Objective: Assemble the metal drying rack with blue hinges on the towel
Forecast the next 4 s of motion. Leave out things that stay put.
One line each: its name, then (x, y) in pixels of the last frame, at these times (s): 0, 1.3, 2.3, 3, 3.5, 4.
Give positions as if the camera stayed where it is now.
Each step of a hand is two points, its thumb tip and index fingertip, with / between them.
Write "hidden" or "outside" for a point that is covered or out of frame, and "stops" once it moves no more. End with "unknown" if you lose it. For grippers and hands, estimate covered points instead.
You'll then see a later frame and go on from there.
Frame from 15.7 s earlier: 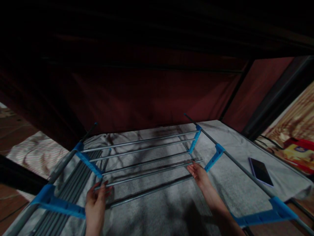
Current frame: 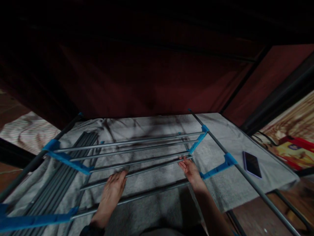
left hand: (124, 177)/(128, 175) (125, 178)/(129, 174) (103, 183)/(105, 175) (112, 177)/(109, 174) (128, 172)/(126, 168) (138, 168)/(135, 158)
right hand: (183, 159)/(186, 159) (184, 159)/(187, 159) (190, 159)/(192, 160) (190, 159)/(192, 159) (188, 159)/(189, 159) (177, 160)/(180, 160)

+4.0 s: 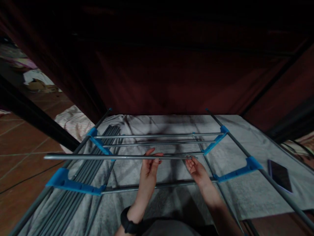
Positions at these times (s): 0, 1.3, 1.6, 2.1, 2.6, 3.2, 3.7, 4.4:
left hand: (157, 158)/(154, 150) (153, 159)/(162, 151) (149, 163)/(157, 159) (145, 167)/(152, 162) (145, 167)/(151, 164) (143, 170)/(149, 167) (142, 171)/(149, 168) (143, 174)/(151, 169)
right hand: (190, 158)/(194, 159) (186, 167)/(187, 163) (186, 166)/(187, 164) (188, 165)/(189, 164) (191, 164)/(193, 164) (192, 161)/(195, 164) (194, 158)/(198, 163) (196, 159)/(198, 162)

